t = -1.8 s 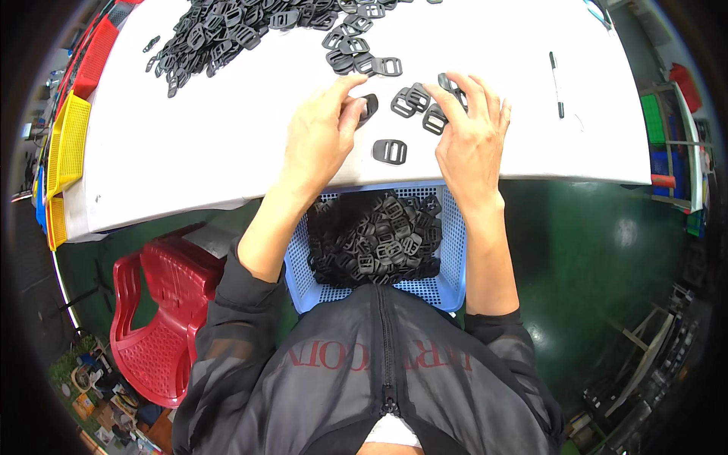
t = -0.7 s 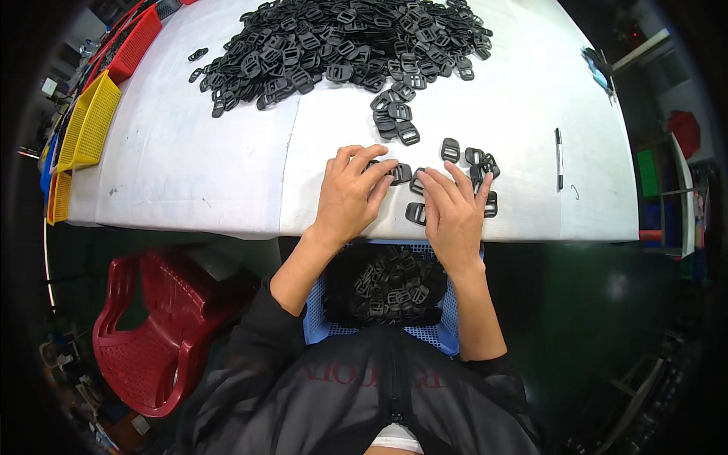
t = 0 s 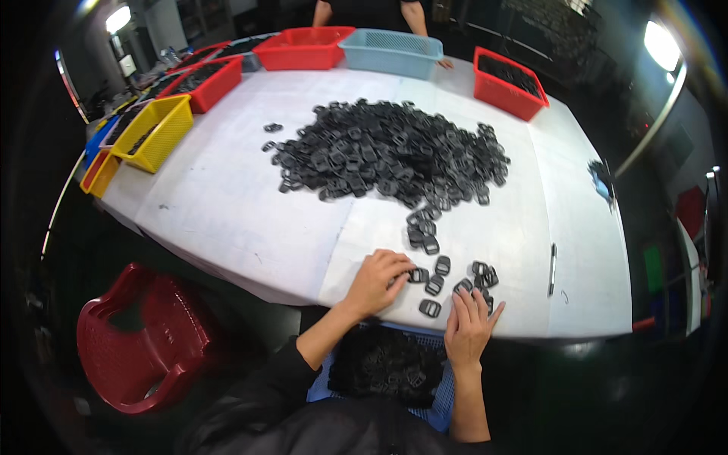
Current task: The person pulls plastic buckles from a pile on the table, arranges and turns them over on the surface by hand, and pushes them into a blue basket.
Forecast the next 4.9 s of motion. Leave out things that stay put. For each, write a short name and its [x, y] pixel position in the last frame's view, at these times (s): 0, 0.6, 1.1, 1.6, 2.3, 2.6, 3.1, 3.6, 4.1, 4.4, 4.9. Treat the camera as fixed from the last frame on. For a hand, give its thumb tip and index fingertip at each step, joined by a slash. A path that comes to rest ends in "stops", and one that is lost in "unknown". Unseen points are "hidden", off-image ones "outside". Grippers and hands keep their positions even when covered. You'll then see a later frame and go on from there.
black plastic buckle: [463, 287] [446, 280] stops
black plastic buckle: hidden hidden hidden hidden hidden hidden hidden [510, 278] [460, 299] stops
black plastic buckle: hidden hidden hidden hidden hidden hidden [479, 263] [479, 263] [479, 263] [479, 264] [466, 253]
left hand: [404, 278]/[411, 268] [402, 274]/[408, 267] [363, 247]/[368, 216] [369, 236]/[368, 207] [362, 234]/[367, 211] [358, 231]/[363, 205] [370, 245]/[373, 229] [358, 254]/[365, 238] [397, 258]/[412, 248] [469, 269]/[476, 259] [431, 242]/[441, 234]
right hand: [454, 308]/[455, 296] [469, 290]/[476, 278] [461, 279]/[466, 270] [457, 267]/[461, 262] [458, 263]/[462, 259] [456, 261]/[459, 258] [480, 286]/[483, 277] [512, 283]/[515, 274] [492, 276]/[495, 270] [493, 267]/[496, 262] [474, 281]/[481, 273]

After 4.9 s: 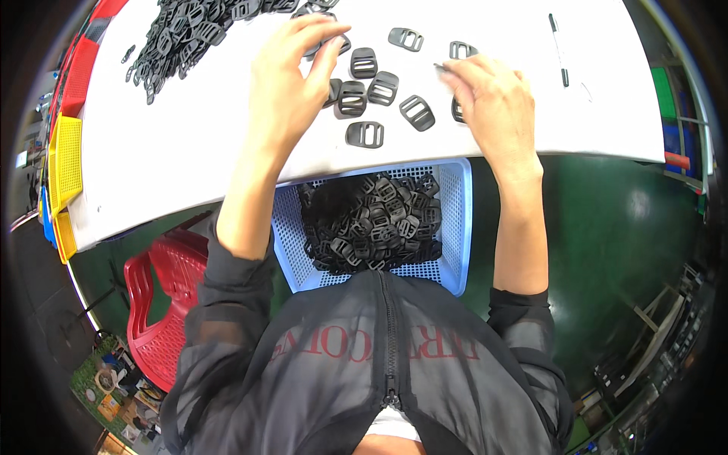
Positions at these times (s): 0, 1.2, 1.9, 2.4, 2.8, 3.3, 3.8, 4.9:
black plastic buckle: [364, 134] [364, 134] [362, 156] hidden hidden hidden hidden hidden
black plastic buckle: [335, 42] [335, 42] [335, 42] [335, 42] [334, 41] [305, 138] stops
black plastic buckle: [363, 63] [363, 63] [357, 94] hidden hidden hidden hidden hidden
black plastic buckle: [416, 111] [400, 120] hidden hidden hidden hidden hidden hidden
black plastic buckle: [458, 110] [408, 150] hidden hidden hidden hidden hidden hidden
black plastic buckle: hidden hidden hidden hidden hidden [315, 110] [326, 125] [289, 106]
black plastic buckle: hidden hidden hidden hidden hidden hidden [304, 84] [275, 97]
left hand: [336, 42]/[347, 25] [352, 133]/[354, 101] [355, 126]/[345, 87] [308, 43]/[293, 19] [337, 56]/[293, 8] [310, 114]/[300, 80] [325, 139]/[319, 115] [277, 98]/[277, 79]
right hand: [441, 79]/[449, 64] [405, 111]/[408, 89] [383, 126]/[383, 88] outside outside [357, 100]/[352, 75] [361, 88]/[356, 69] [327, 104]/[326, 81]

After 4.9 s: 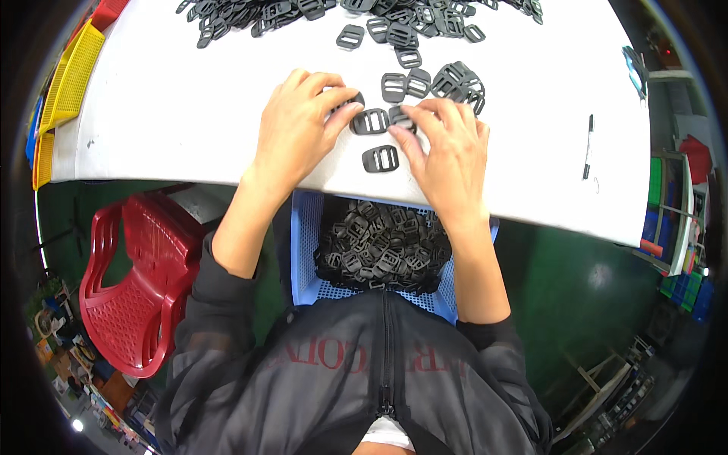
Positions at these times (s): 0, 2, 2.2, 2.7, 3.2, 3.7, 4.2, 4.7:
black plastic buckle: [402, 118] [399, 128] [399, 128] [399, 128] [399, 128] [399, 128] [404, 136] hidden
black plastic buckle: hidden hidden [470, 159] [471, 159] [436, 184] [436, 184] [436, 184] hidden
left hand: [349, 106]/[356, 87] [358, 139]/[371, 123] [369, 153]/[379, 138] [366, 166]/[376, 144] [341, 98]/[347, 78] [293, 97]/[307, 76] [404, 124]/[409, 80] [354, 173]/[378, 148]
right hand: [397, 133]/[406, 111] [451, 140]/[455, 124] [455, 124]/[458, 115] [484, 187]/[473, 157] [473, 86]/[472, 65] [488, 106]/[500, 72] [433, 114]/[433, 73] [455, 219]/[442, 197]

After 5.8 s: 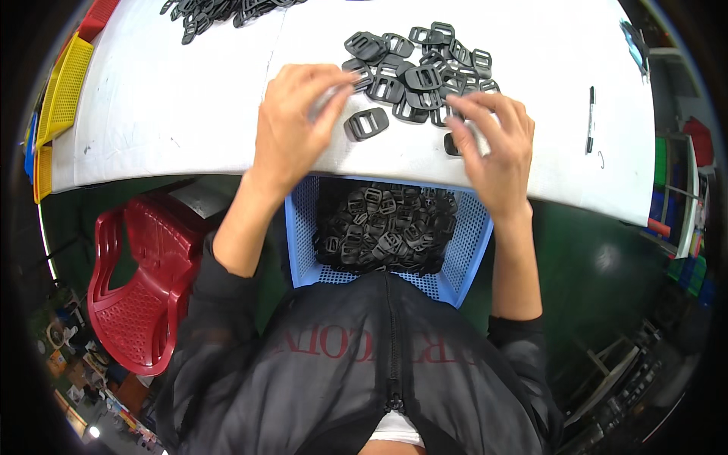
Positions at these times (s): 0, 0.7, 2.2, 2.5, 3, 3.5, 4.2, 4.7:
black plastic buckle: [366, 124] [366, 124] [354, 146] [350, 138] hidden hidden hidden hidden
black plastic buckle: hidden hidden [377, 119] [377, 119] [456, 138] [482, 156] stops
black plastic buckle: hidden hidden hidden hidden hidden [461, 133] [466, 148] [383, 120]
left hand: [343, 95]/[351, 75] [346, 88]/[355, 65] [349, 152]/[365, 128] [346, 135]/[354, 122] [418, 127]/[425, 102] [444, 133]/[452, 116] [441, 150]/[453, 128] [368, 110]/[381, 91]
right hand: [449, 123]/[454, 96] [382, 113]/[388, 93] [405, 110]/[400, 94] [422, 160]/[399, 129] [454, 154]/[463, 132] [498, 151]/[504, 136] [494, 172]/[492, 144] [470, 167]/[466, 142]

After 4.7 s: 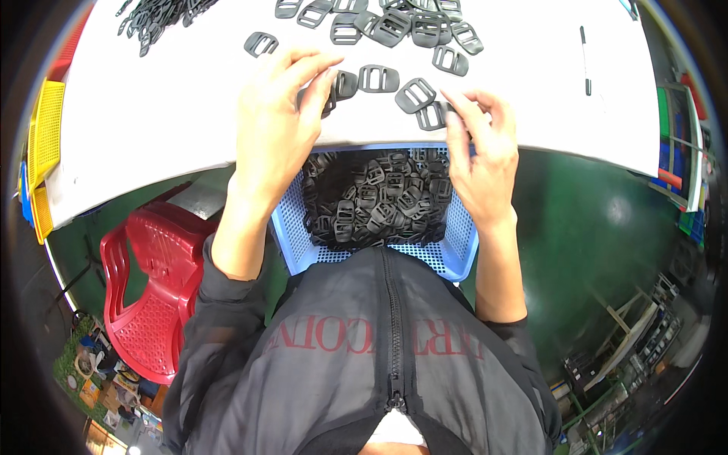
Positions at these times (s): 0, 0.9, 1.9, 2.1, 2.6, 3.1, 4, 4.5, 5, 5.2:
black plastic buckle: hidden hidden hidden hidden hidden [396, 27] [410, 65] [418, 135] [422, 203] [392, 175]
left hand: [329, 76]/[339, 55] [342, 101]/[343, 77] [264, 49]/[281, 27] [274, 10]/outside [348, 152]/[359, 128] [389, 40]/[393, 21] [402, 62]/[420, 52] [417, 146]/[410, 145] [413, 188]/[413, 205] [374, 153]/[394, 174]
right hand: [455, 121]/[446, 94] [436, 52]/[424, 26] [385, 33]/[354, 23] [365, 21]/[336, 10] [430, 158]/[392, 148] [477, 49]/[481, 38] [441, 72]/[432, 82] [431, 46]/[434, 41] [455, 59]/[456, 53] [425, 142]/[398, 123]

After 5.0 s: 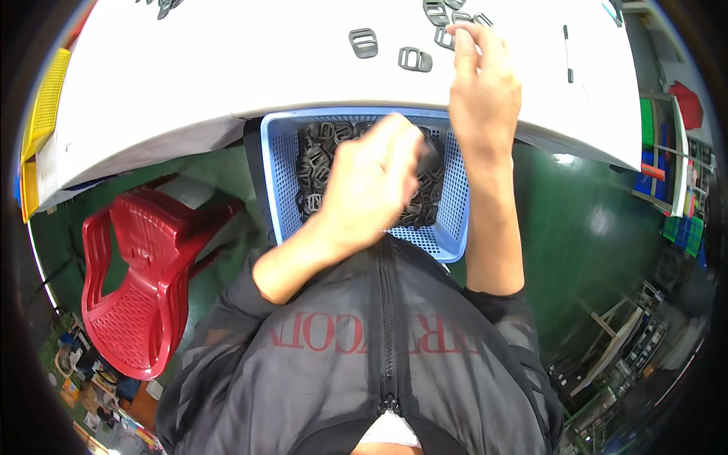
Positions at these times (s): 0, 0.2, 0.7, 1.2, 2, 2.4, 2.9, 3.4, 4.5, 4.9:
black plastic buckle: [427, 154] [400, 128] [399, 114] [397, 112] [392, 110] [395, 117] [398, 126] [388, 115] [395, 76] [395, 76]
black plastic buckle: [450, 40] [450, 40] [450, 40] [450, 40] [450, 40] [450, 40] [450, 40] [450, 40] [431, 27] [412, 38]
black plastic buckle: [465, 24] [465, 24] [465, 24] [465, 24] [465, 24] [465, 24] [465, 24] [465, 24] [463, 24] [452, 39]
left hand: [419, 136]/[418, 158] [384, 105]/[399, 130] [396, 118]/[402, 105] [389, 112]/[398, 114] [369, 105]/[377, 63] [379, 121]/[386, 79] [382, 131]/[392, 93] [377, 123]/[372, 81] [426, 24]/[431, 15] [423, 8]/outside
right hand: [456, 33]/[457, 32] [432, 95]/[404, 84] [422, 96]/[386, 100] [407, 97]/[383, 97] [430, 90]/[393, 80] [405, 97]/[391, 96] [406, 88]/[385, 95] [398, 95]/[381, 98] [461, 43]/[468, 34] [466, 35]/[473, 29]

